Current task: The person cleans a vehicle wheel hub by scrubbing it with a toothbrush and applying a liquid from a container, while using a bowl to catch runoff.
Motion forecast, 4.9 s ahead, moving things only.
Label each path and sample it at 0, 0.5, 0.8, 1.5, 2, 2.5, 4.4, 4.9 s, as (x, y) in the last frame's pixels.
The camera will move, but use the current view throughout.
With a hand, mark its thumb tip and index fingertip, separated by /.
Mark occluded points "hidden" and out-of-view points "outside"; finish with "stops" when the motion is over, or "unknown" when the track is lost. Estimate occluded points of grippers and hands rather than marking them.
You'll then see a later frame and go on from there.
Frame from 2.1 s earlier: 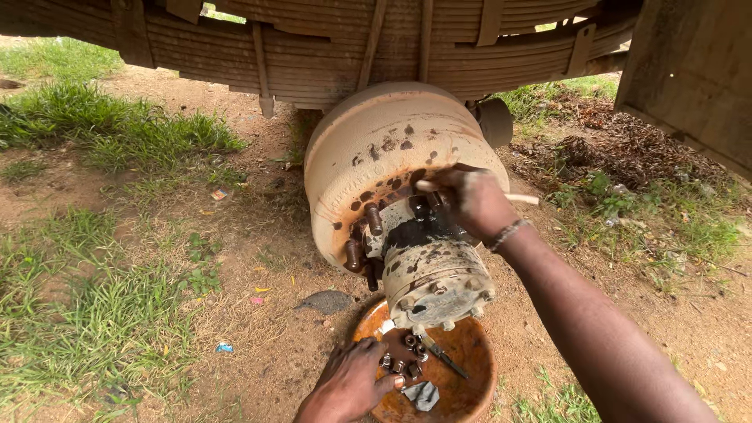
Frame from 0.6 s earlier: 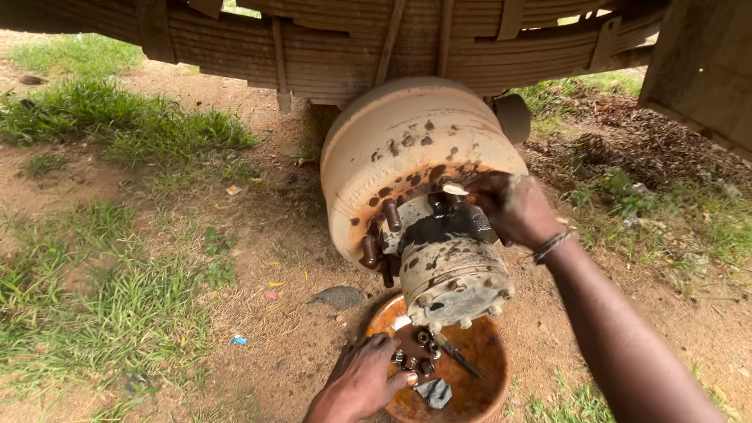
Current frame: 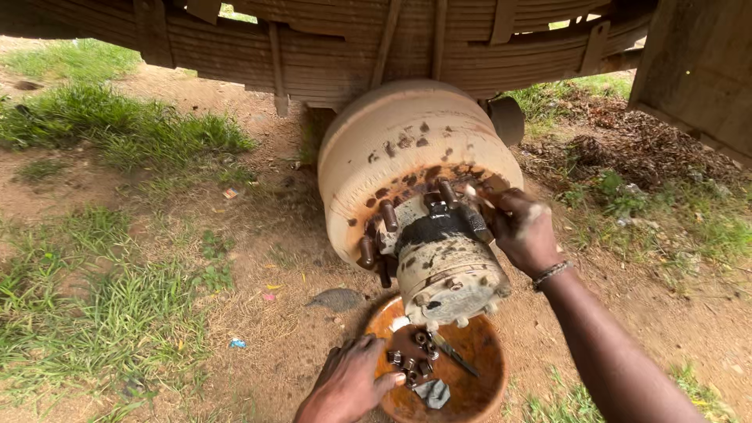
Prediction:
white toothbrush: (505, 211) (494, 225) (499, 243) (415, 207) (417, 139) (425, 182) hidden hidden
left hand: (401, 375)/(380, 340) (390, 371)/(375, 338) (377, 345)/(368, 321) (421, 208)/(431, 192) (427, 168)/(434, 170) (436, 183)/(444, 174) unknown
right hand: (474, 204)/(467, 190) (481, 219)/(474, 204) (479, 228)/(468, 214) (489, 212)/(481, 205) (481, 214)/(476, 205) (474, 215)/(468, 207) (461, 250)/(454, 237) (463, 245)/(460, 236)

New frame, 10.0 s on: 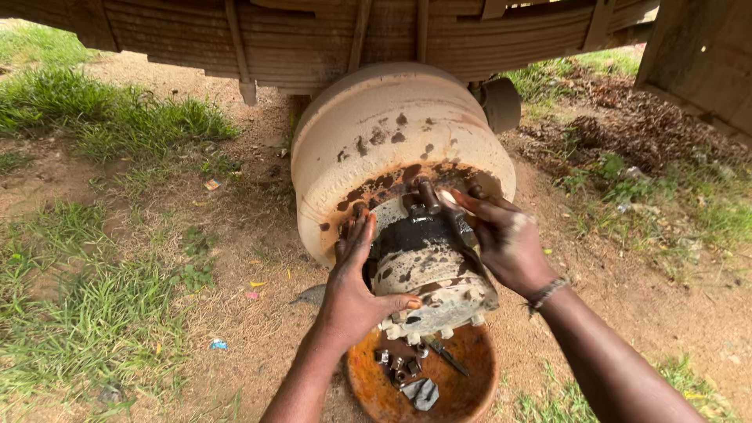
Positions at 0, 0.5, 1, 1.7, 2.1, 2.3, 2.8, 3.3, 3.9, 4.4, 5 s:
white toothbrush: (484, 221) (464, 221) (486, 224) (474, 219) (471, 221) (497, 227) hidden hidden (539, 272) (483, 178) (497, 185)
right hand: (467, 213)/(450, 190) (453, 219)/(437, 192) (464, 207)/(455, 196) (455, 205)/(440, 193) (458, 209)/(447, 196) (483, 213)/(472, 201) (439, 338)/(436, 338) (406, 324)/(404, 325) (545, 276)/(536, 274) (477, 182)/(472, 177) (489, 189)/(490, 185)

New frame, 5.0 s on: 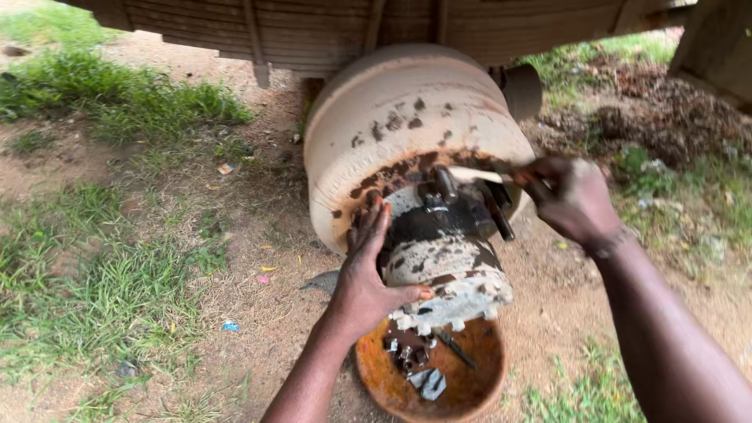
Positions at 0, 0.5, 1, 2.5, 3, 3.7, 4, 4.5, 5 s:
white toothbrush: (517, 179) (509, 195) (497, 201) (490, 197) (502, 210) (503, 211) (484, 202) (514, 214) (502, 212)
right hand: (509, 182)/(510, 179) (518, 198)/(513, 191) (517, 211)/(509, 197) (506, 203)/(500, 204) (508, 211)/(496, 209) (511, 218)/(504, 211) (501, 210)/(489, 203) (518, 211)/(510, 208) (523, 222)/(517, 219)

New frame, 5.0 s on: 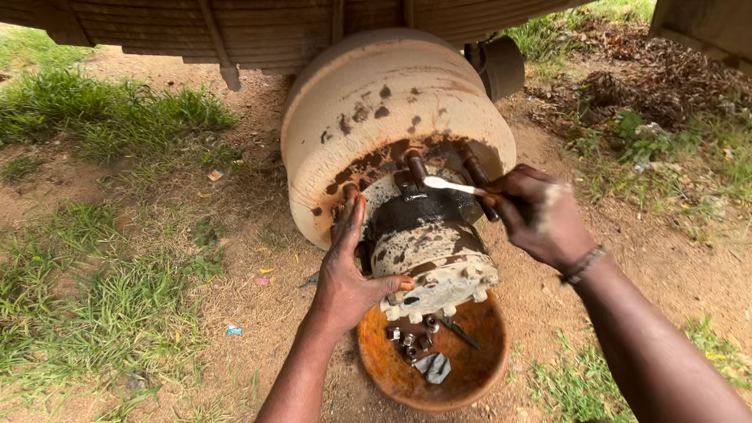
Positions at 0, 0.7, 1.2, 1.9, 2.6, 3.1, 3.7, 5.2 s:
white toothbrush: (486, 193) (520, 201) (516, 222) (497, 208) (499, 211) (496, 210) (497, 213) hidden
right hand: (508, 202)/(502, 199) (523, 208)/(524, 206) (515, 222)/(513, 219) (497, 218)/(496, 217) (496, 214)/(498, 211) (496, 221)/(498, 220) (497, 221)/(497, 222) (419, 326)/(424, 316)

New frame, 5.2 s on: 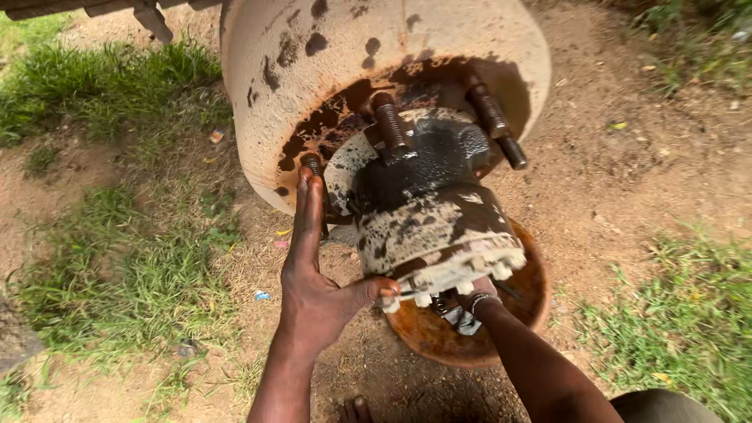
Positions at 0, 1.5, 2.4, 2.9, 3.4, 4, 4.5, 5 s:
white toothbrush: hidden (465, 142) (508, 174) (461, 157) (504, 135) (467, 112) (510, 95) (462, 120)
left hand: (396, 291)/(314, 183) (391, 329)/(264, 199) (391, 330)/(271, 200) (389, 325)/(267, 202) (381, 334)/(260, 201) (383, 335)/(258, 201) (386, 327)/(266, 203) (385, 328)/(266, 203)
right hand: (452, 283)/(458, 269) (497, 158)/(465, 134) (501, 182)/(470, 171) (484, 163)/(452, 148) (479, 145)/(465, 131) (448, 112)/(437, 104) (470, 101)/(464, 97) (456, 135)/(461, 126)

